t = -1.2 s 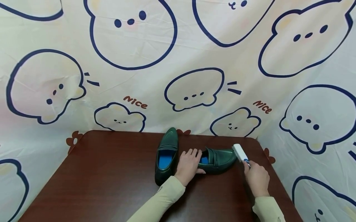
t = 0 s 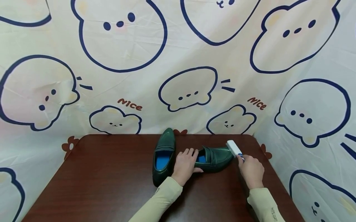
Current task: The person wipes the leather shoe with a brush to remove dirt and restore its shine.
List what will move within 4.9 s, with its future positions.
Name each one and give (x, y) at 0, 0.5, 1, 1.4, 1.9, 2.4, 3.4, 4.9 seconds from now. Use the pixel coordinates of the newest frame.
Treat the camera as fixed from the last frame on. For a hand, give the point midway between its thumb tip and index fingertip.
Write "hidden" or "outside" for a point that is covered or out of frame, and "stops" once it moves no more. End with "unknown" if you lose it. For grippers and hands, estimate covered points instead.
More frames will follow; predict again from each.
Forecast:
white shoe brush: (236, 151) (222, 154) (238, 153) (223, 154) (233, 153) (234, 151) (237, 150) (230, 150)
right hand: (237, 159) (224, 161) (239, 162) (227, 161) (235, 160) (236, 158) (239, 157) (232, 159)

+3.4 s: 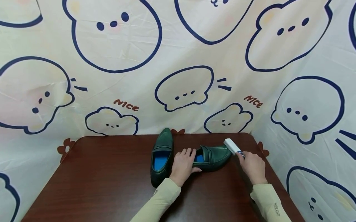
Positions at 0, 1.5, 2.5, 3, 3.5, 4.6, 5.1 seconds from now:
white shoe brush: (234, 149) (228, 149) (237, 149) (224, 148) (227, 148) (234, 147) (236, 149)
left hand: (195, 160) (191, 158) (189, 157) (190, 158) (190, 157) (191, 158) (189, 154)
right hand: (237, 156) (230, 158) (237, 158) (227, 156) (229, 156) (236, 156) (239, 156)

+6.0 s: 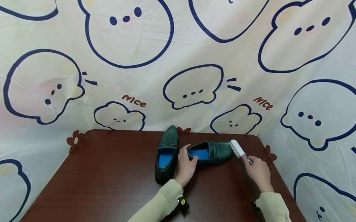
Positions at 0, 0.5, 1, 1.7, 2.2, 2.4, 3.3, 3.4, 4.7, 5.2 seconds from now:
green leather loafer: (211, 153) (213, 160) (213, 174) (215, 173) (212, 158) (212, 156) stops
white shoe brush: (240, 150) (240, 147) (243, 147) (243, 151) (229, 143) (220, 146) (202, 159) (203, 160) (215, 155) (203, 159)
left hand: (190, 150) (195, 164) (188, 175) (194, 165) (187, 152) (186, 151) (187, 150) (187, 151) stops
right hand: (241, 158) (242, 154) (243, 157) (244, 162) (230, 155) (222, 158) (204, 171) (206, 171) (216, 165) (204, 164)

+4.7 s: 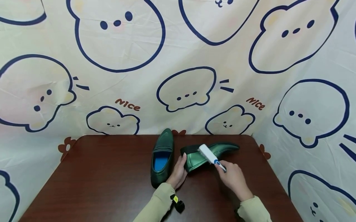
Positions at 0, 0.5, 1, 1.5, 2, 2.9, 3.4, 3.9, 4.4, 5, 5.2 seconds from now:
white shoe brush: (211, 157) (198, 161) (214, 155) (197, 161) (212, 155) (214, 154) (206, 161) (223, 153) (209, 157) (212, 157) (208, 158)
right hand: (211, 166) (200, 165) (214, 160) (200, 166) (214, 160) (216, 160) (210, 164) (224, 158) (213, 161) (215, 162) (213, 163)

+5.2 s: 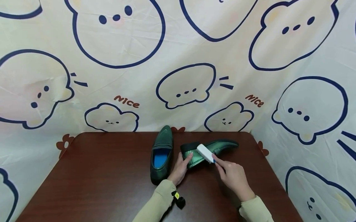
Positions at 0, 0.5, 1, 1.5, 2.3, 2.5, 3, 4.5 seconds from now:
white shoe brush: (207, 155) (224, 149) (214, 150) (230, 144) (222, 144) (231, 140) (217, 143) (232, 141)
right hand: (212, 160) (226, 154) (216, 155) (231, 149) (223, 148) (233, 145) (221, 149) (233, 145)

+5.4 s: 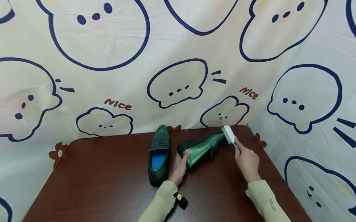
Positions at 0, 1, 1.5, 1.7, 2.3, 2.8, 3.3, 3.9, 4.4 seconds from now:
white shoe brush: (230, 136) (236, 134) (221, 134) (233, 133) (222, 132) (228, 132) (235, 132) (228, 133) (234, 134)
right hand: (232, 142) (236, 138) (223, 138) (234, 137) (224, 138) (231, 137) (236, 137) (229, 138) (235, 139)

